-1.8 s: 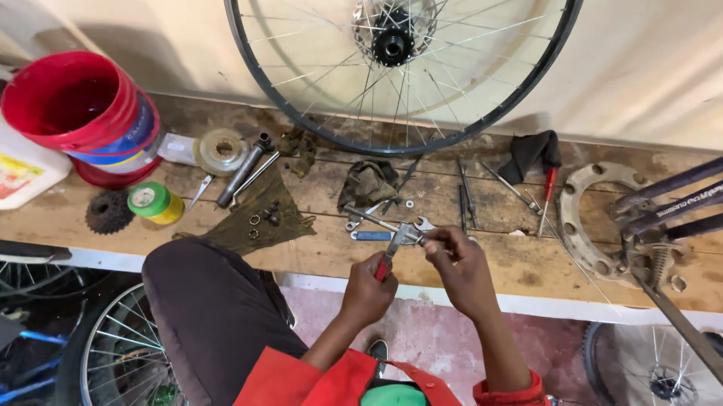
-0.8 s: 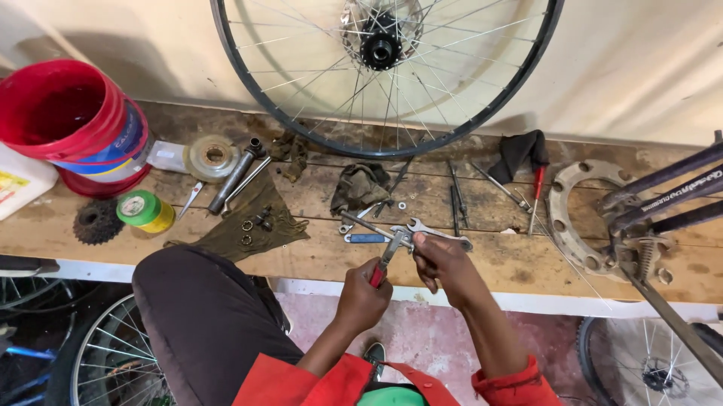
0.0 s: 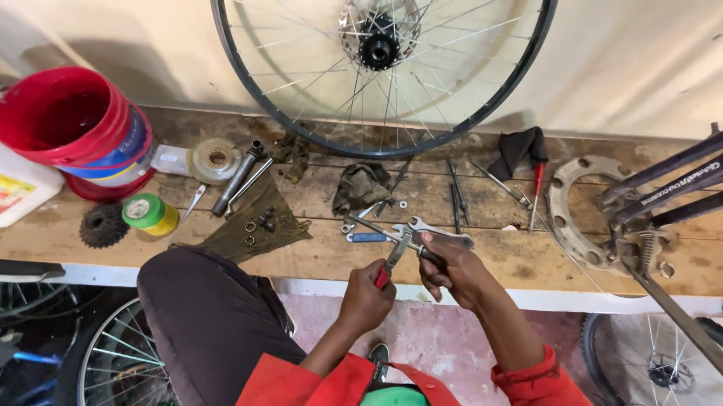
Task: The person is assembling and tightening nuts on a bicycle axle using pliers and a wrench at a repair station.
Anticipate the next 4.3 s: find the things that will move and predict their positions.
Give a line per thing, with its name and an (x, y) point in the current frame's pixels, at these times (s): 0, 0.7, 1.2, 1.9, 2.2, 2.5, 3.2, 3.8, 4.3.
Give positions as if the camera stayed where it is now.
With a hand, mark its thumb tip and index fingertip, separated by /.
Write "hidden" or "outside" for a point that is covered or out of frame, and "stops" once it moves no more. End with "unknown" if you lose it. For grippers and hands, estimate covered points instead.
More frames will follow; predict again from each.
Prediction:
right hand: (427, 235)/(431, 269) (421, 249)/(421, 259) (417, 255)/(423, 253) (422, 240)/(420, 265) (429, 241)/(417, 256) (426, 249)/(420, 263) (444, 234)/(439, 277) (458, 233)/(423, 266) (438, 240)/(425, 260)

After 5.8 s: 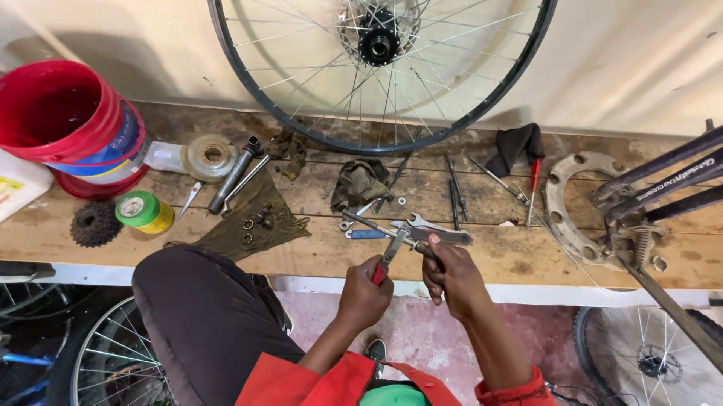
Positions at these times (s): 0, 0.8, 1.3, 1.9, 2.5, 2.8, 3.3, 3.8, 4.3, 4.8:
right hand: (436, 236)/(434, 268) (434, 237)/(423, 261) (419, 240)/(415, 251) (446, 226)/(425, 251) (403, 239)/(412, 234) (404, 236)/(408, 243) (463, 215)/(419, 229) (476, 227)/(430, 244) (450, 237)/(425, 249) (426, 249)/(420, 250)

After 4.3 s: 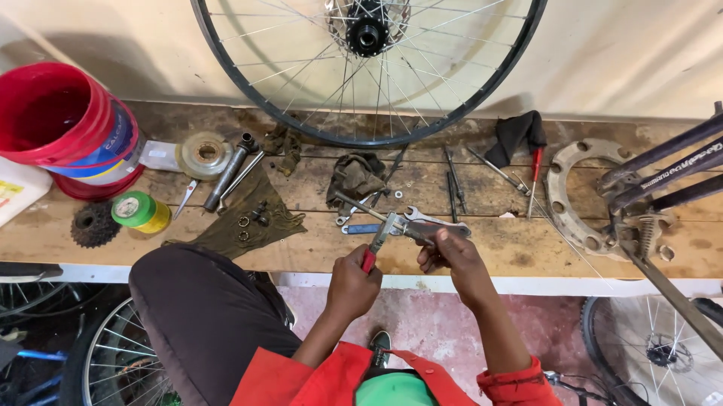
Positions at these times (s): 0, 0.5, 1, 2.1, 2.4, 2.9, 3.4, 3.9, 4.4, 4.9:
right hand: (443, 229)/(420, 242) (419, 242)/(413, 243) (408, 253)/(416, 227) (417, 235)/(416, 245) (417, 234)/(413, 246) (423, 226)/(416, 245) (441, 214)/(415, 228) (406, 243)/(412, 226) (406, 242)/(417, 229) (419, 231)/(410, 244)

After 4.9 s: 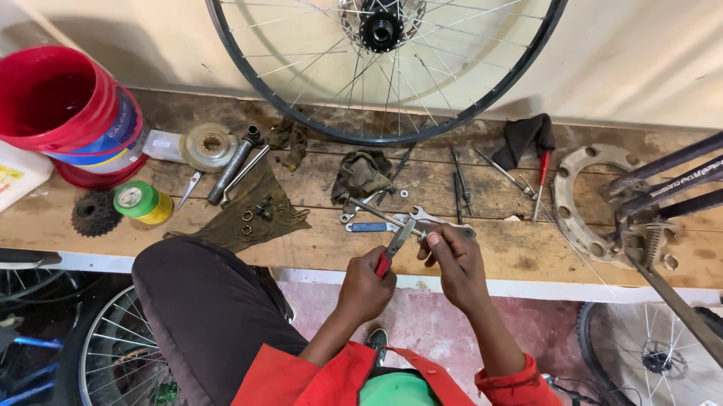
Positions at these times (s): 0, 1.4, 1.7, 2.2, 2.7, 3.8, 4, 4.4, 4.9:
right hand: (429, 232)/(418, 244) (440, 229)/(422, 260) (439, 235)/(428, 248) (441, 232)/(426, 247) (458, 219)/(432, 261) (453, 217)/(433, 258) (448, 221)/(430, 263) (447, 230)/(428, 241) (453, 215)/(428, 253)

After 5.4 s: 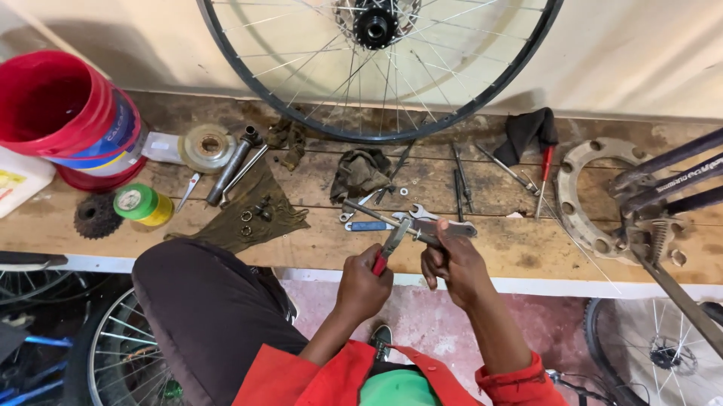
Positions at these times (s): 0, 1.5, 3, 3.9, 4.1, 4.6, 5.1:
red-handled pliers: (384, 254) (388, 254) (345, 245) (319, 211) stops
bicycle axle with cone nut: (390, 222) (390, 222) (403, 217) (428, 204) (422, 209) (416, 205) (421, 201)
left hand: (383, 271)/(385, 270) (386, 273)/(387, 273) (354, 256)/(356, 249) (368, 222)/(363, 204) (430, 246)/(426, 218) (436, 260)/(443, 244) (443, 271)/(454, 241)
right hand: (445, 218)/(442, 266) (438, 235)/(424, 244) (452, 219)/(435, 236) (445, 256)/(438, 246) (448, 261)/(444, 247) (451, 262)/(444, 245) (471, 268)/(449, 253)

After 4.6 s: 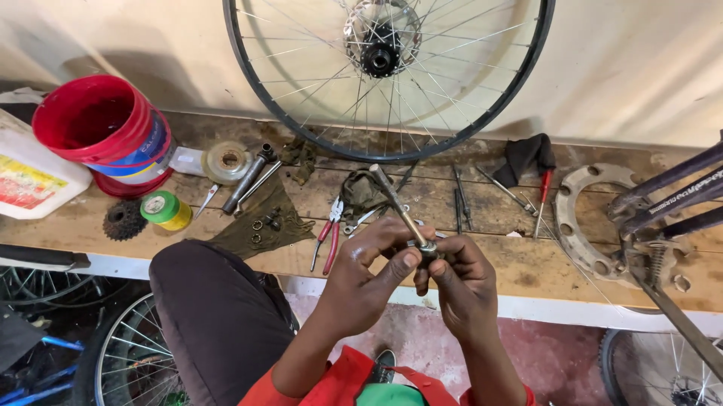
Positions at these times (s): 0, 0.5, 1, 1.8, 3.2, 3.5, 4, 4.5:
bicycle axle with cone nut: (404, 213) (406, 207) (423, 210) (436, 227) (355, 241) (352, 243) (362, 244) (356, 246)
silver open-end wrench: (443, 235) (443, 235) (443, 235) (443, 235) (443, 235) (443, 235) (417, 235) (413, 235)
left hand: (417, 258)/(425, 246) (421, 268)/(432, 241) (437, 279)/(444, 248) (446, 291)/(442, 266) (360, 249)/(361, 248) (358, 253)/(361, 246) (358, 258)/(359, 248) (354, 258)/(358, 248)
right hand: (437, 267)/(432, 253) (450, 269)/(434, 258) (462, 273)/(437, 262) (465, 278)/(442, 275) (406, 251)/(410, 243) (430, 238)/(433, 231) (427, 243)/(431, 238) (420, 240)/(427, 236)

